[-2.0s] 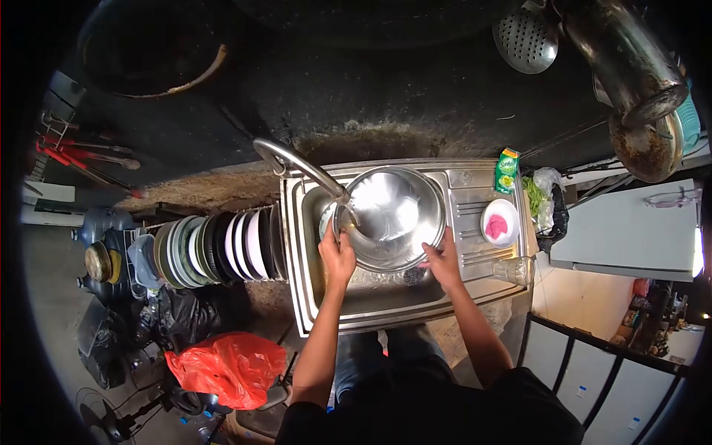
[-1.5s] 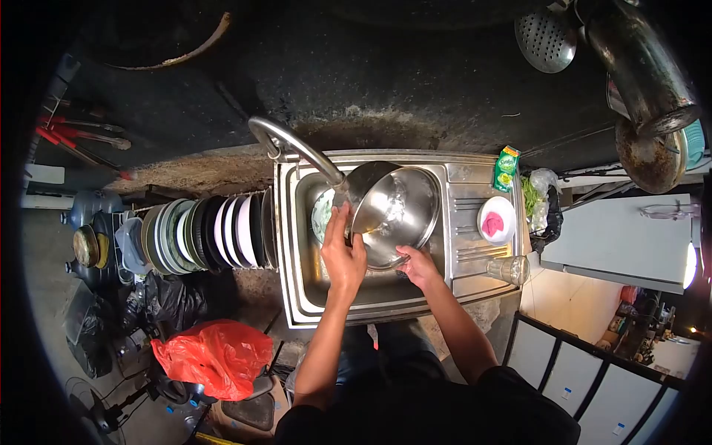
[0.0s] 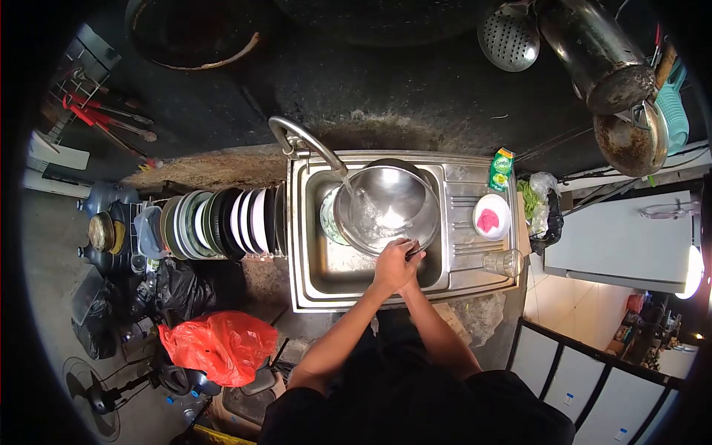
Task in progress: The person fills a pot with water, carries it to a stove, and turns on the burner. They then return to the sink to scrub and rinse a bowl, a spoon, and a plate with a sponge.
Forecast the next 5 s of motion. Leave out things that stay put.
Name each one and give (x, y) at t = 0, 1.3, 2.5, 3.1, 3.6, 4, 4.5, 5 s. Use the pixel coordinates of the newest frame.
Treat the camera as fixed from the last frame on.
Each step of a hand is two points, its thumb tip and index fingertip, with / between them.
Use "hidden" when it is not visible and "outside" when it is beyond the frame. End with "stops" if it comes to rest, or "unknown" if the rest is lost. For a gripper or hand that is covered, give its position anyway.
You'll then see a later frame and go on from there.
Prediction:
stainless steel pot: (386, 209) (401, 209) (398, 211) (388, 212) (387, 211) (397, 213) (395, 222) (416, 207)
left hand: (423, 256)/(414, 243) (394, 254)/(395, 239) (382, 250)/(390, 235) (378, 254)/(384, 239) (372, 249)/(374, 241) (367, 255)/(368, 240) (371, 260)/(369, 241) (377, 243)/(367, 221)
right hand: (404, 253)/(401, 241) (410, 252)/(429, 237) (410, 255)/(438, 236) (404, 253)/(432, 233) (403, 252)/(431, 232) (415, 249)/(425, 234) (412, 260)/(435, 241) (434, 250)/(460, 231)

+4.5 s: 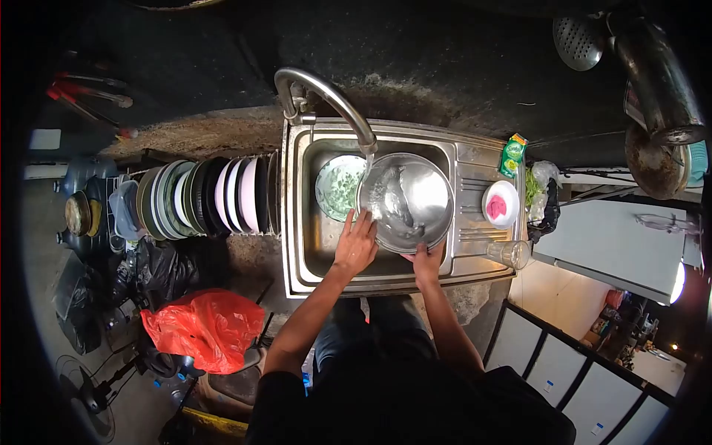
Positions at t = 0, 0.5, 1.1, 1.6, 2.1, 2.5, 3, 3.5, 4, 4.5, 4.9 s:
stainless steel pot: (405, 202) (432, 189) (459, 199) (515, 243) (436, 294) (348, 344) (348, 241) (338, 228) hidden hidden hidden
left hand: (375, 243)/(374, 222) (382, 224)/(372, 198) (385, 229)/(379, 206) (477, 256)/(469, 196) (377, 365)/(360, 364) (325, 383)/(328, 370) (352, 347)/(350, 342) (352, 343)/(353, 340) (342, 338)/(348, 348) (354, 255)/(352, 257) (397, 222)/(399, 225)
right hand: (419, 244)/(444, 226) (448, 238)/(479, 221) (493, 230)/(527, 224) (524, 266)/(551, 262) (450, 302)/(455, 289) (383, 329)/(385, 324) (367, 254)/(367, 256) (355, 240)/(355, 246) (384, 304)/(377, 299) (409, 207)/(415, 196) (413, 204)/(416, 200)

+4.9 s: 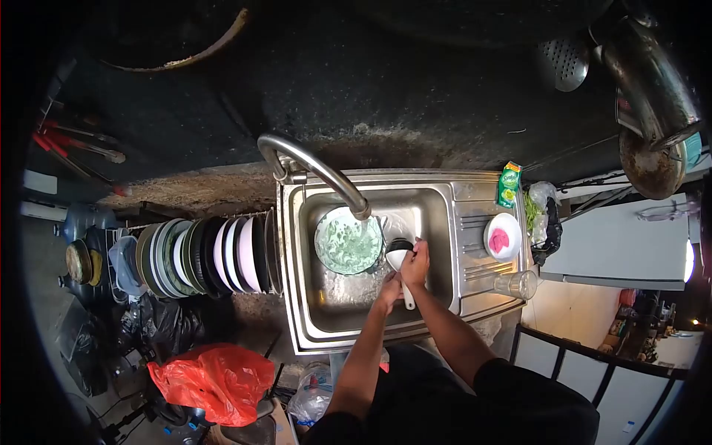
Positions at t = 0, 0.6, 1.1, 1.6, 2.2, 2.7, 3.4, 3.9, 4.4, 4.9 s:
small round black lid: (400, 251) (359, 240) (380, 256) (409, 263) (399, 274) (388, 299) (426, 299) (416, 280) (427, 286) (408, 289)
white plastic rice spoon: (400, 268) (341, 264) (359, 272) (379, 279) (379, 273) (380, 267) stops
pink sponge: (500, 240) (500, 240) (500, 240) (500, 240) (500, 240) (506, 236) (453, 279) (461, 310) (473, 361) hidden
left hand: (400, 270)/(402, 272) (342, 281)/(343, 280) (354, 253)/(367, 260) (367, 269)/(378, 271) (395, 267)/(390, 258) (372, 286)/(378, 280) (405, 278)/(422, 274) (395, 268)/(405, 268) (398, 274)/(413, 267) (382, 286)/(394, 276)
right hand: (414, 250)/(416, 246) (370, 242)/(372, 231) (390, 256)/(396, 245) (419, 265)/(421, 259) (461, 248)/(470, 236) (503, 232)/(504, 225) (443, 289)/(446, 265) (422, 317)/(413, 301) (439, 354)/(432, 324) (396, 316)/(375, 292)

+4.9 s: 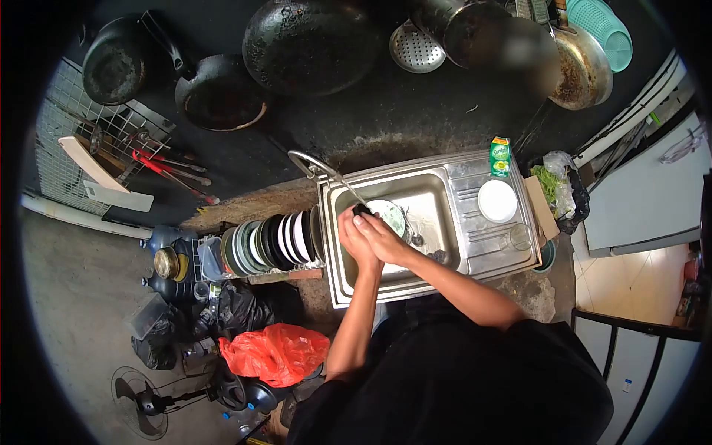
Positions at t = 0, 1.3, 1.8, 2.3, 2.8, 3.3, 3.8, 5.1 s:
small round black lid: (363, 214) (387, 238) (382, 242) (387, 220) (387, 211) (360, 200) (374, 202) (373, 204)
pink sponge: hidden (406, 217) (375, 230) (390, 219) (402, 211) (493, 204) stops
left hand: (349, 213)/(360, 211) (376, 217)/(387, 220) (365, 222)/(377, 223) (396, 227)/(394, 231) (398, 221)/(396, 228) (341, 201)/(351, 195) (366, 196)/(370, 201) (368, 210)/(363, 206)
right hand: (354, 226)/(351, 222) (395, 212)/(399, 204) (378, 237)/(378, 233) (396, 225)/(386, 225) (398, 210)/(397, 203) (485, 197)/(489, 193) (385, 183)/(367, 195) (386, 190)/(374, 195)

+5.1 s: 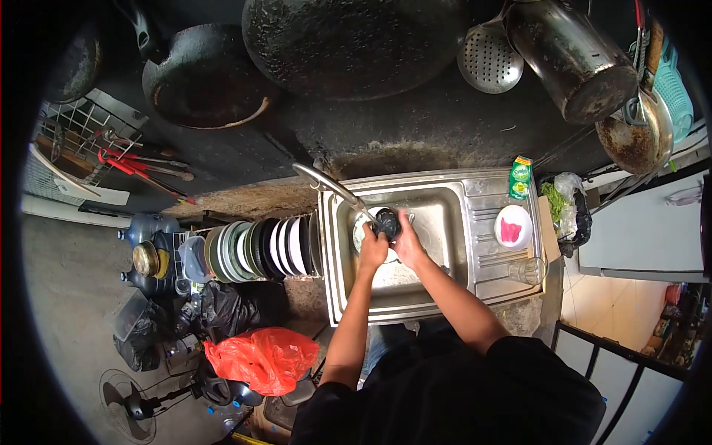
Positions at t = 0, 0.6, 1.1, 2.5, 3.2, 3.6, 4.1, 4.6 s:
small round black lid: (386, 224) (369, 232) (378, 228) (403, 244) (435, 234) (416, 263) (379, 307) hidden
left hand: (380, 230)/(373, 223) (350, 223)/(361, 219) (363, 214)/(372, 214) (320, 189)/(341, 193) (299, 192)/(322, 185) (323, 337)/(326, 328) (365, 382)/(366, 379) (364, 374)/(366, 371)
right hand: (403, 210)/(388, 212) (368, 198)/(373, 210) (381, 234)/(378, 229) (408, 243)/(405, 244) (457, 238)/(454, 231) (423, 267)/(423, 267) (380, 304)/(381, 304) (383, 276)/(386, 267)

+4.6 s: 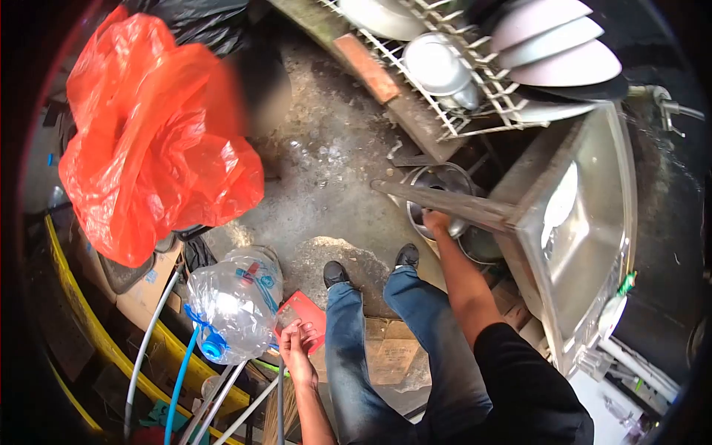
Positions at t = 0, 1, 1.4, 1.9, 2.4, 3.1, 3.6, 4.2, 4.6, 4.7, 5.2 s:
pink sponge: (608, 318) (608, 318) (608, 318) (608, 318) (608, 318) (608, 318) (610, 307) (601, 310) (609, 304) (602, 282) (661, 221)
green and white patterned plate: (562, 197) (562, 197) (562, 197) (558, 176) (592, 203) (656, 214) (650, 183) (634, 251) (641, 254) (664, 263) (670, 251)
left hand: (294, 328)/(298, 323) (590, 257)/(580, 259) (589, 255)/(576, 256) (591, 255)/(577, 256) (595, 259)/(576, 258) (643, 210)/(611, 196) (636, 195)/(636, 150) (631, 263)/(613, 238) (634, 260)/(621, 219) (649, 269)/(661, 213) (686, 219)/(649, 209)
right hand: (422, 207)/(432, 202) (553, 229)/(556, 228) (560, 208)/(560, 214) (560, 207)/(557, 212) (582, 228)/(582, 234) (630, 254)/(630, 252) (623, 310)/(627, 309) (622, 301)/(613, 313) (631, 303)/(620, 303) (631, 284)/(624, 282) (683, 244)/(684, 224)

